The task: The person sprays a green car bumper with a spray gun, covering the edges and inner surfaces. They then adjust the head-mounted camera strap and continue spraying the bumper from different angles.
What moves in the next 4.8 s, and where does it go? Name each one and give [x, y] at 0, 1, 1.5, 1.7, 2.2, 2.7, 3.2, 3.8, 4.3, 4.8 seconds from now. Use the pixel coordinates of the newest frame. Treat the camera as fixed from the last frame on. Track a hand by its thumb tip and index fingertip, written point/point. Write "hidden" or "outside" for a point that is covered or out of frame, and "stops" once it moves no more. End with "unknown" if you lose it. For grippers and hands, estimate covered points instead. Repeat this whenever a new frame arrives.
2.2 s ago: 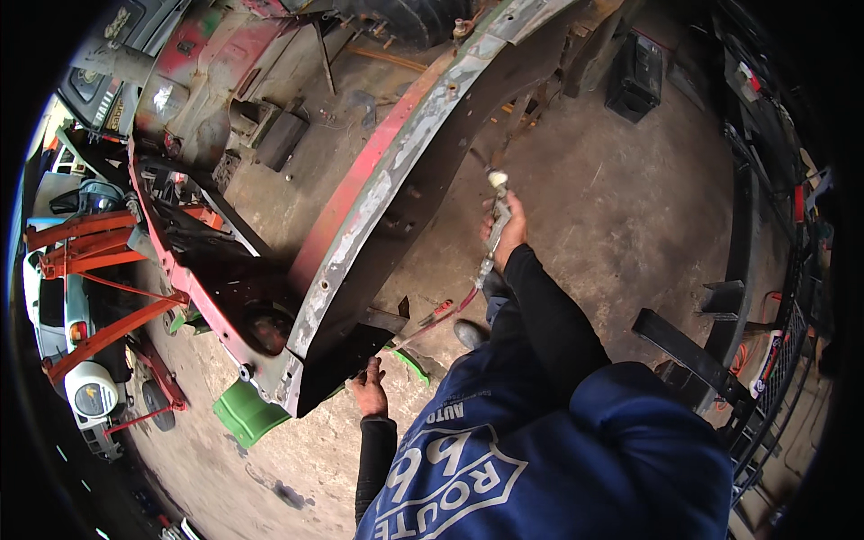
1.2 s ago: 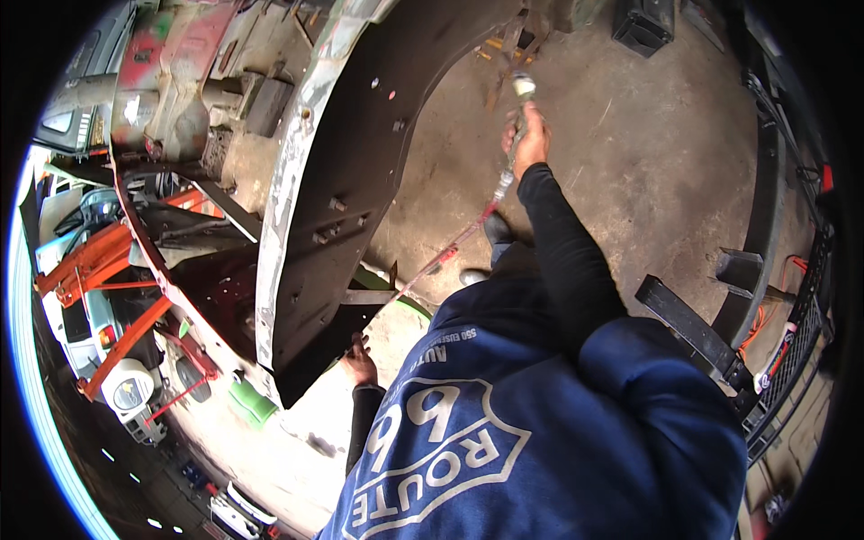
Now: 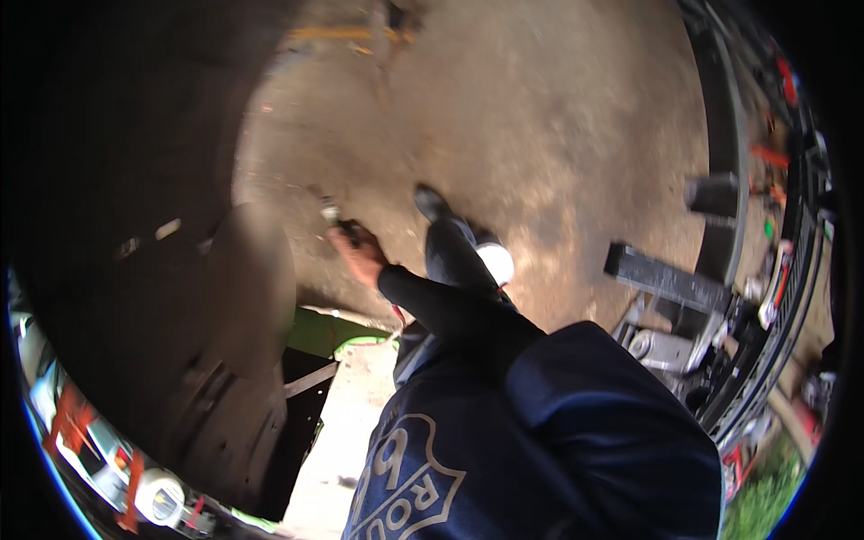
metal spray gun with red air hose: [344, 227] [453, 256] [467, 268] [451, 285] [420, 286] [432, 283] [399, 327] [377, 408] [358, 432] [365, 445]
left hand: [347, 427]/[353, 420] [463, 425]/[473, 415] [481, 421]/[492, 411] [489, 423]/[501, 413] [491, 454]/[508, 451] [431, 389]/[440, 373] [412, 384]/[414, 371] [395, 406]/[392, 384] [399, 454]/[396, 425] [444, 489]/[429, 472]
right hand: [327, 233]/[336, 239] [451, 261]/[463, 250] [467, 269]/[476, 264] [460, 281]/[470, 273] [432, 284]/[444, 274] [450, 280]/[470, 275] [431, 311]/[418, 291] [421, 400]/[406, 372] [385, 419]/[372, 399] [384, 436]/[369, 415]

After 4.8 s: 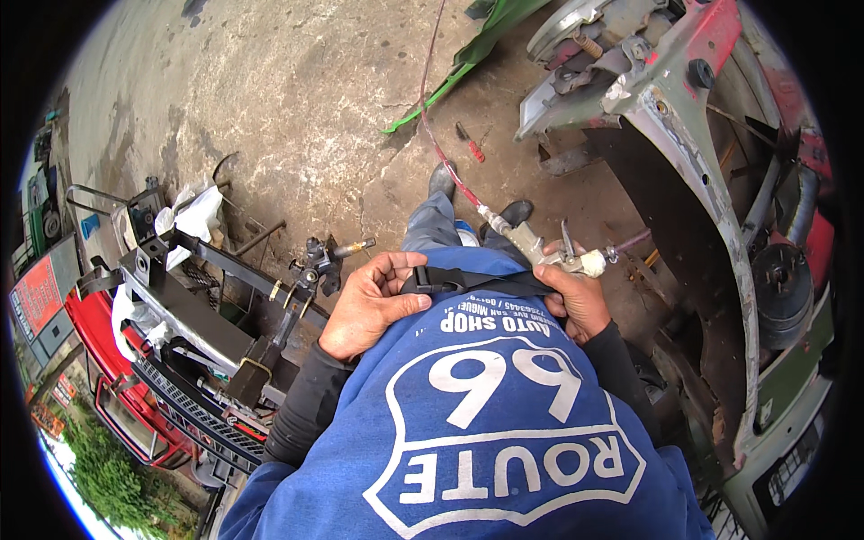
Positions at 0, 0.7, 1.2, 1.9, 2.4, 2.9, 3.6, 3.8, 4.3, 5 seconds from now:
metal spray gun with red air hose: [553, 259] [557, 236] [556, 212] [521, 199] [501, 191] [536, 187] stops
left hand: [430, 304]/[428, 263] [428, 291]/[425, 248] [456, 312]/[444, 264] [457, 288]/[471, 264] [482, 302]/[476, 285] [505, 273]/[493, 255] [553, 292]/[551, 274] [576, 304]/[574, 283] [598, 375]/[603, 362] [597, 332]/[598, 333]
right hand: [543, 272]/[554, 252] [543, 263]/[551, 244] [544, 237]/[553, 224] [518, 216]/[521, 211] [533, 215]/[532, 209] [545, 399]/[540, 380] [574, 396]/[572, 390] [592, 394]/[592, 385] [600, 381]/[603, 373] [613, 360]/[617, 339]

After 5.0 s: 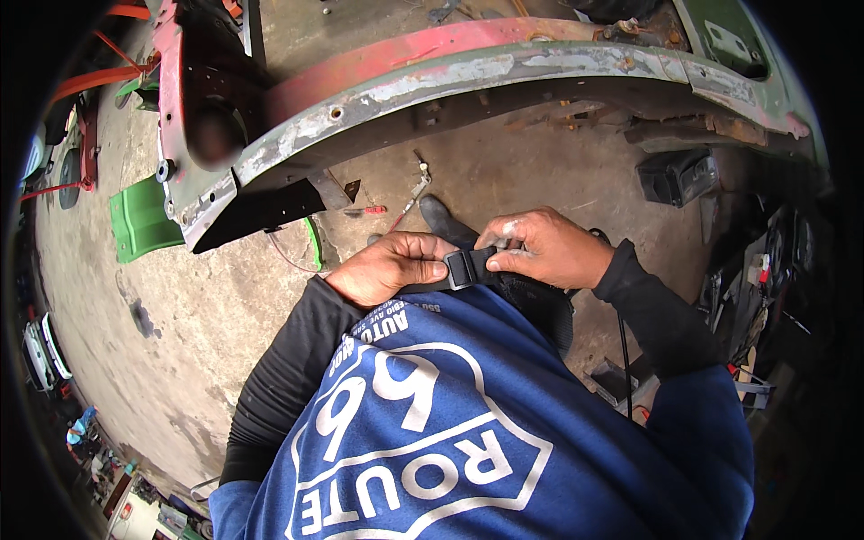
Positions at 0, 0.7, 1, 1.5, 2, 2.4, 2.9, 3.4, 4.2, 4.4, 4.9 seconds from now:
left hand: [446, 272]/[462, 264] [452, 269]/[471, 254] [472, 300]/[486, 271] [481, 300]/[476, 257] [434, 314]/[438, 282] [410, 297]/[418, 281] [319, 375]/[331, 375] [363, 405]/[373, 400] [349, 361]/[364, 376] [351, 314]/[362, 322] [448, 261]/[456, 259]
right hand: [492, 269]/[483, 246] [491, 267]/[489, 256] [484, 278]/[498, 282] [483, 246]/[491, 259] [529, 263]/[538, 276] [500, 305]/[507, 295] [448, 287]/[446, 269] [475, 305]/[485, 281] [526, 303]/[521, 298] [522, 284]/[529, 287] [507, 208]/[498, 217]

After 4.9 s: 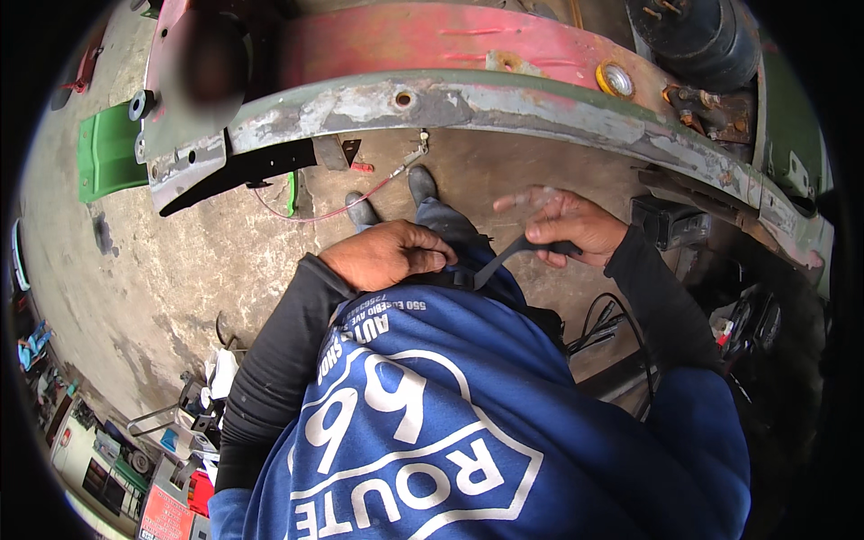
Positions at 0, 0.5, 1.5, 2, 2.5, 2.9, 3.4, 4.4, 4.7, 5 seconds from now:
left hand: [444, 267]/[451, 263] [481, 306]/[476, 288] [426, 285]/[425, 272] [392, 258]/[402, 254] [436, 246]/[440, 245] [385, 277]/[392, 268] [416, 286]/[410, 272] [333, 317]/[341, 327] [343, 290]/[347, 301] [343, 287]/[347, 292]
right hand: [526, 234]/[510, 236] [522, 246]/[521, 241] [548, 264]/[549, 275] [547, 245]/[539, 247] [544, 221]/[534, 207] [466, 280]/[429, 250] [421, 253]/[443, 254] [358, 281]/[377, 269] [394, 246]/[421, 236] [415, 263]/[435, 267]

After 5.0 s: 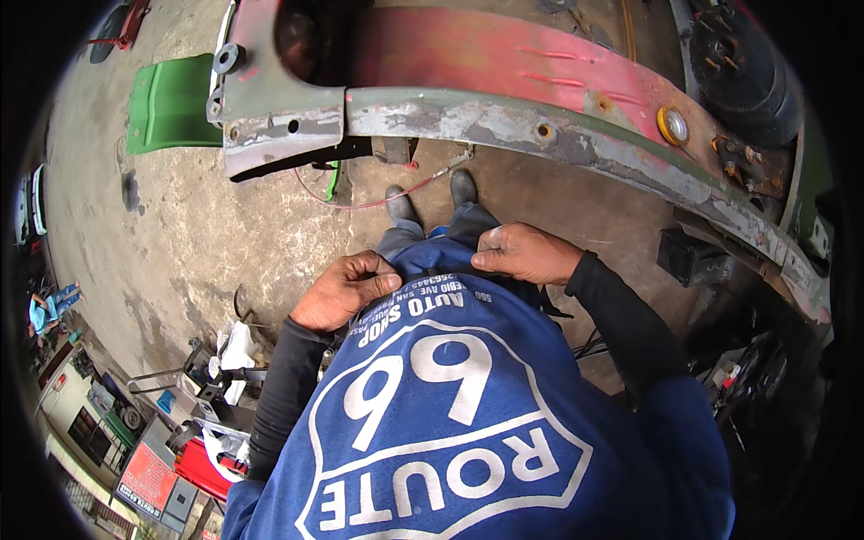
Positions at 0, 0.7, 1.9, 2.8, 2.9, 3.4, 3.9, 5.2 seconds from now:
left hand: [395, 281]/[397, 286] [472, 271]/[476, 258] [460, 276]/[474, 254] [465, 311]/[477, 287] [466, 309]/[477, 288] [451, 260]/[451, 254] [450, 262]/[456, 246] [411, 323]/[407, 319]
right hand: [472, 267]/[485, 274] [542, 257]/[548, 248] [496, 271]/[494, 251] [491, 265]/[482, 270] [495, 268]/[487, 271] [494, 260]/[469, 242] [476, 259]/[482, 256] [515, 283]/[515, 269]

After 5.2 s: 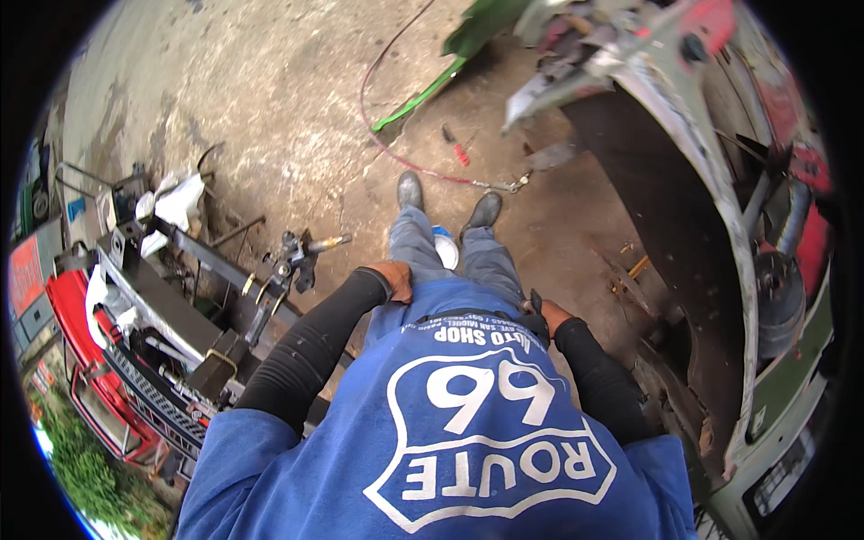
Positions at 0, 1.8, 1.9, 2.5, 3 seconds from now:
metal spray gun with red air hose: [510, 186] [510, 186] [512, 192] [563, 171] [575, 200]
left hand: [403, 298]/[397, 291] [461, 106]/[458, 101] [463, 123]/[457, 119] [481, 196]/[485, 182] [471, 215]/[471, 207]
right hand: [521, 323]/[523, 311] [476, 182]/[480, 193] [479, 185]/[479, 189] [536, 181]/[530, 181] [570, 192]/[571, 185]

